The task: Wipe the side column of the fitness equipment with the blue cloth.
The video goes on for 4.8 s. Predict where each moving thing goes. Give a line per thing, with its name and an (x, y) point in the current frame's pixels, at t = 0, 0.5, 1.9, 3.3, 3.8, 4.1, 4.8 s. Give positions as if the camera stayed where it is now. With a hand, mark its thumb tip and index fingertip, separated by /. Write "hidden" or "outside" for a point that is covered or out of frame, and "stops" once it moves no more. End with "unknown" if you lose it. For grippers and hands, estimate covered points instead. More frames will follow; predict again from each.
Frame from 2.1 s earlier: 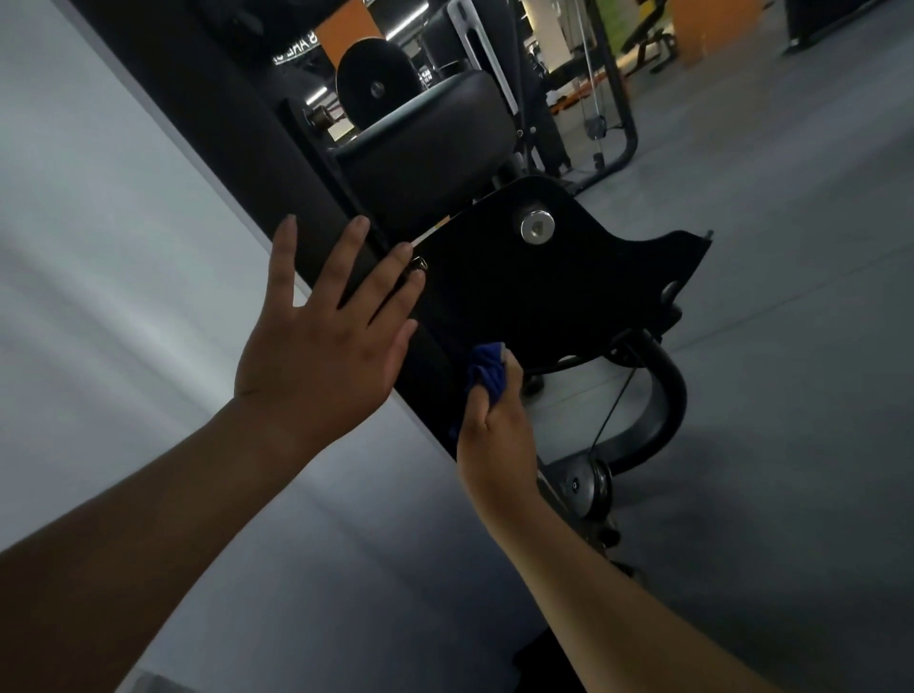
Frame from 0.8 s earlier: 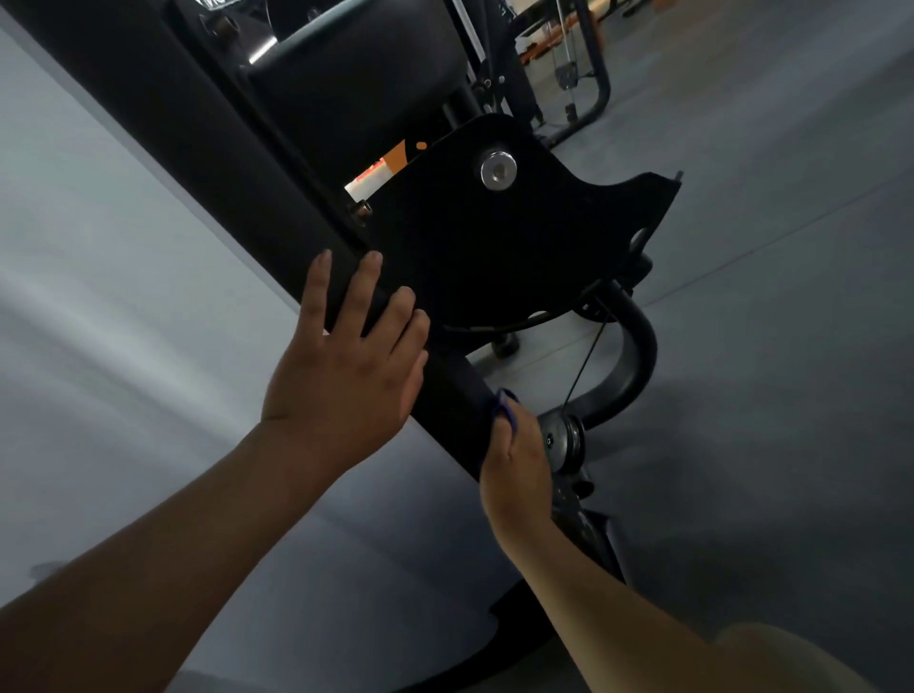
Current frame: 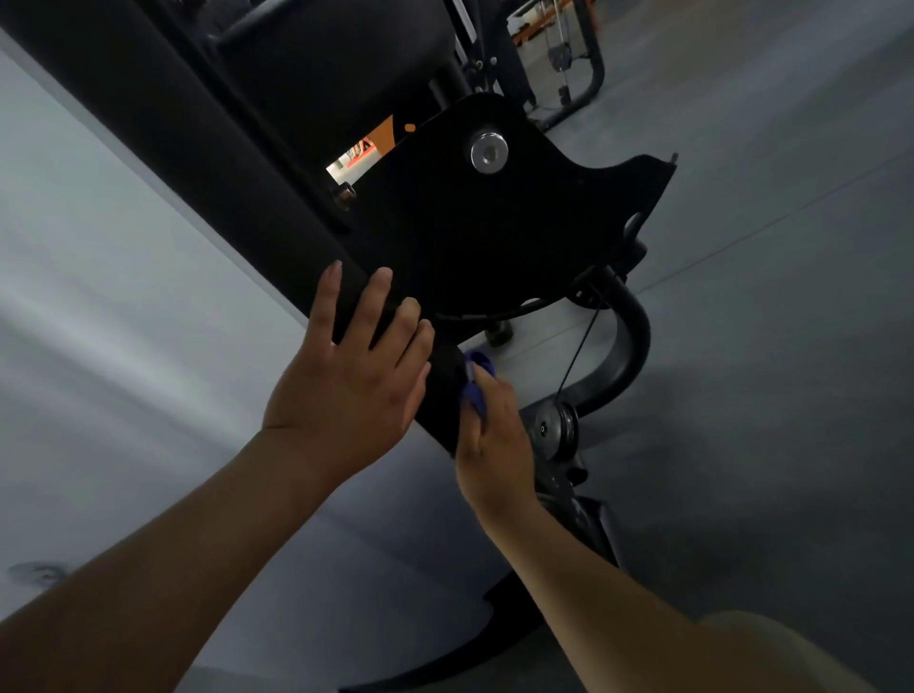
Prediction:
blue cloth: (477, 383) (510, 418) (468, 376) (248, 442) (296, 507) (308, 524) (197, 547)
left hand: (423, 362)/(415, 306) (446, 388)/(437, 334) (356, 394)/(354, 330) (102, 441)/outside (168, 498)/(68, 467) (177, 499)/(80, 469) (164, 585)/(90, 549)
right hand: (472, 396)/(469, 368) (503, 428)/(500, 402) (448, 385)/(455, 351) (257, 466)/(216, 420) (327, 514)/(258, 506) (331, 561)/(278, 523) (232, 549)/(169, 551)

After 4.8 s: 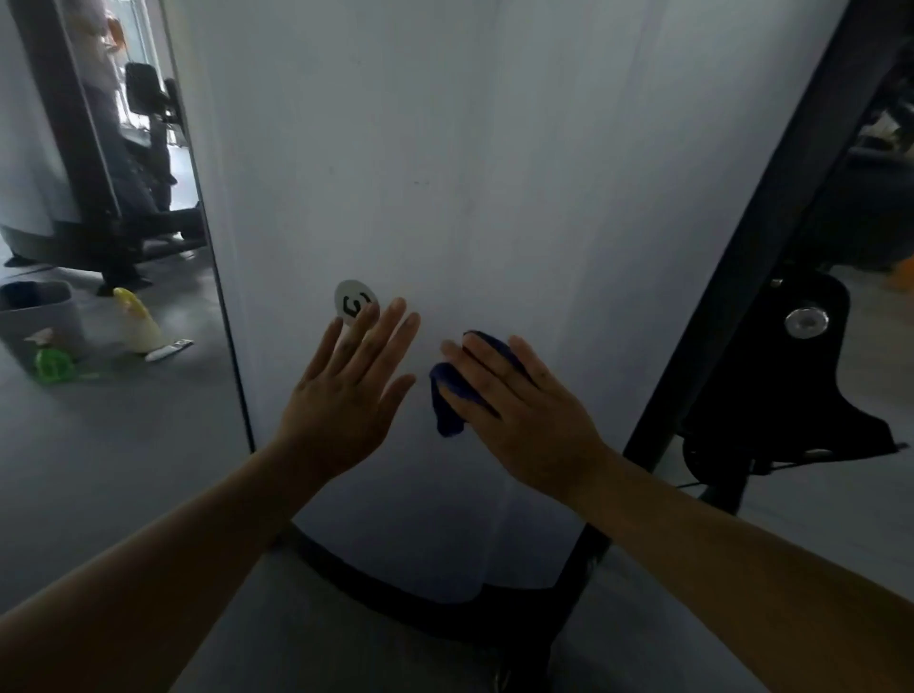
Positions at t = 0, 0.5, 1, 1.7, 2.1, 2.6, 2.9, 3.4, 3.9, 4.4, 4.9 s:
blue cloth: (464, 380) (456, 437) (509, 469) (561, 457) (544, 481) (496, 517) (465, 455) (416, 450) (393, 406) (369, 346) (347, 381)
left hand: (405, 377)/(400, 314) (410, 388)/(396, 326) (465, 418)/(464, 356) (506, 427)/(503, 360) (504, 427)/(501, 361) (458, 420)/(462, 361) (419, 421)/(406, 357) (382, 412)/(362, 347) (361, 405)/(350, 347) (329, 392)/(312, 336) (347, 393)/(335, 357)
right hand: (479, 403)/(449, 365) (476, 450)/(440, 428) (535, 470)/(489, 461) (580, 471)/(556, 442) (565, 493)/(535, 471) (513, 520)/(479, 506) (487, 471)/(454, 439) (441, 466)/(407, 449) (412, 416)/(383, 393) (387, 369)/(354, 323) (369, 386)/(345, 357)

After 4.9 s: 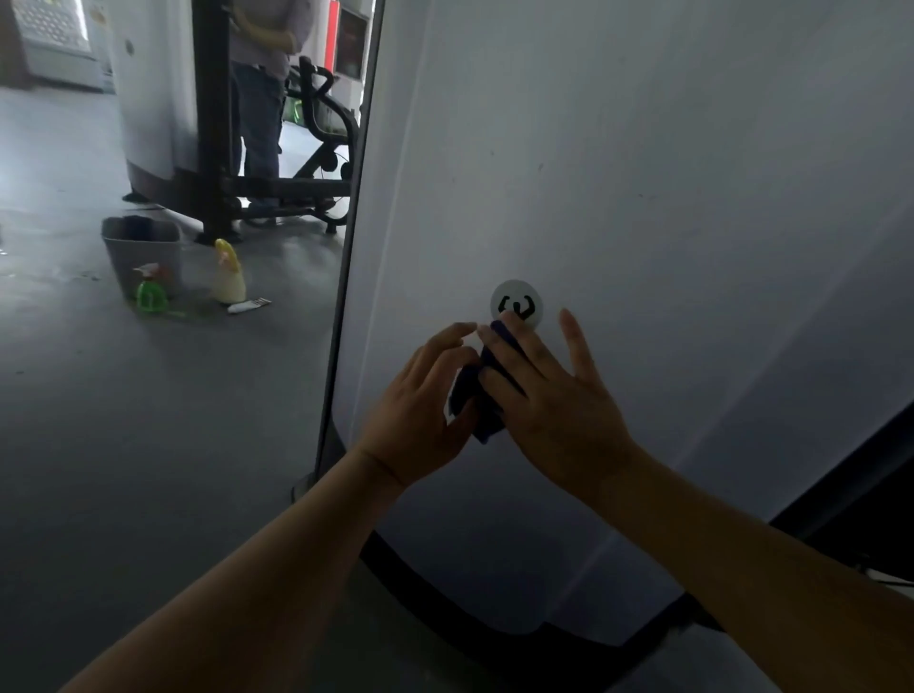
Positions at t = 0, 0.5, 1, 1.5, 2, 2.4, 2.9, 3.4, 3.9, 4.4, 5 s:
blue cloth: (484, 381) (472, 361) (446, 324) (449, 322) (457, 313) (434, 302) (404, 306) (386, 335) (383, 303) (379, 272) (352, 311)
left hand: (482, 394)/(476, 355) (484, 402)/(468, 331) (449, 343)/(416, 290) (466, 339)/(444, 290) (469, 327)/(438, 280) (447, 312)/(414, 273) (406, 327)/(400, 285) (412, 326)/(379, 306) unknown
right hand: (505, 392)/(488, 357) (474, 388)/(465, 365) (508, 399)/(510, 370) (507, 397)/(504, 362) (507, 399)/(498, 357) (507, 402)/(500, 362) (508, 403)/(500, 364) (508, 406)/(501, 370) unknown

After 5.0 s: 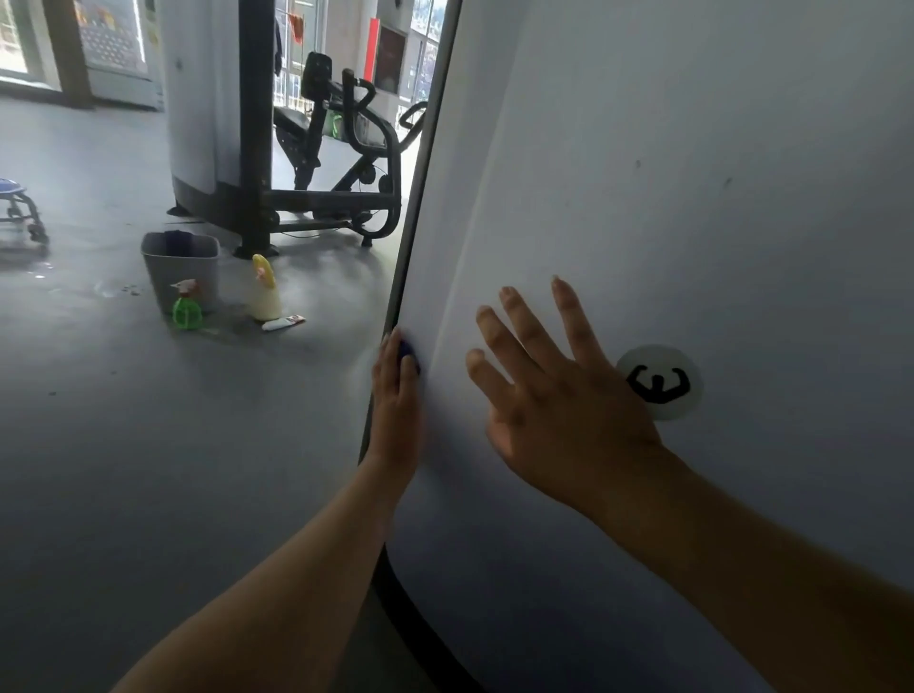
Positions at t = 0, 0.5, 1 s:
left hand: (412, 356)/(402, 331) (394, 348)/(392, 332) (402, 314)/(399, 292)

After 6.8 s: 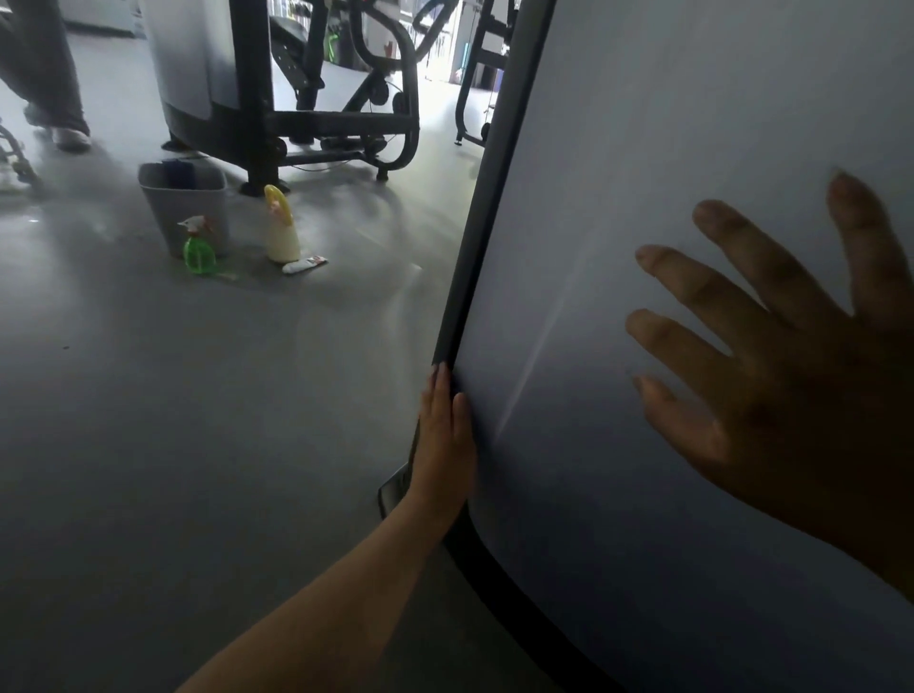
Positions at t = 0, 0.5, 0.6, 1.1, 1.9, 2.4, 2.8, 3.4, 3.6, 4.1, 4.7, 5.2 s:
blue cloth: hidden hidden hidden hidden (496, 574) (524, 569) (551, 595) (595, 638) (611, 645) (593, 635) (589, 675) (654, 683)

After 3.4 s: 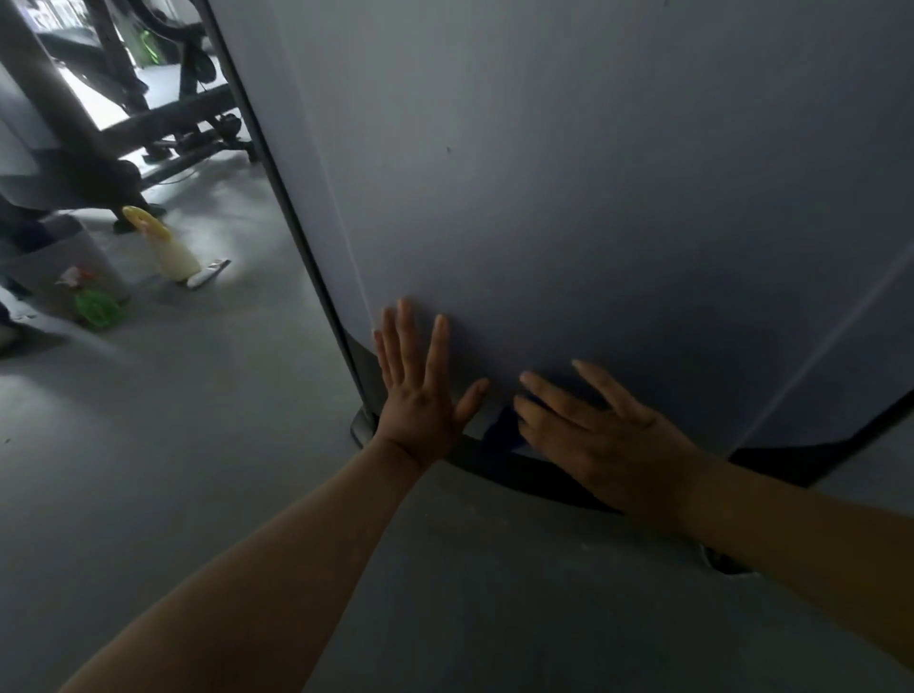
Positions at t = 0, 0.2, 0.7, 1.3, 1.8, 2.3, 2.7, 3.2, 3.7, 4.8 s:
blue cloth: (504, 429) (512, 425) (502, 428) (517, 461) (562, 439) (651, 483) (694, 488) (734, 495) (798, 428) outside
left hand: (483, 375)/(433, 313) (483, 375)/(433, 314) (479, 374)/(434, 320) (478, 380)/(433, 326) (519, 411)/(511, 352) unknown
right hand: (567, 431)/(530, 405) (565, 420)/(525, 398) (568, 436)/(519, 411) (558, 458)/(520, 429) (598, 439)/(572, 406) (682, 474)/(638, 460) (730, 475)/(686, 463) (780, 489)/(724, 483) (828, 459)/(818, 416) outside

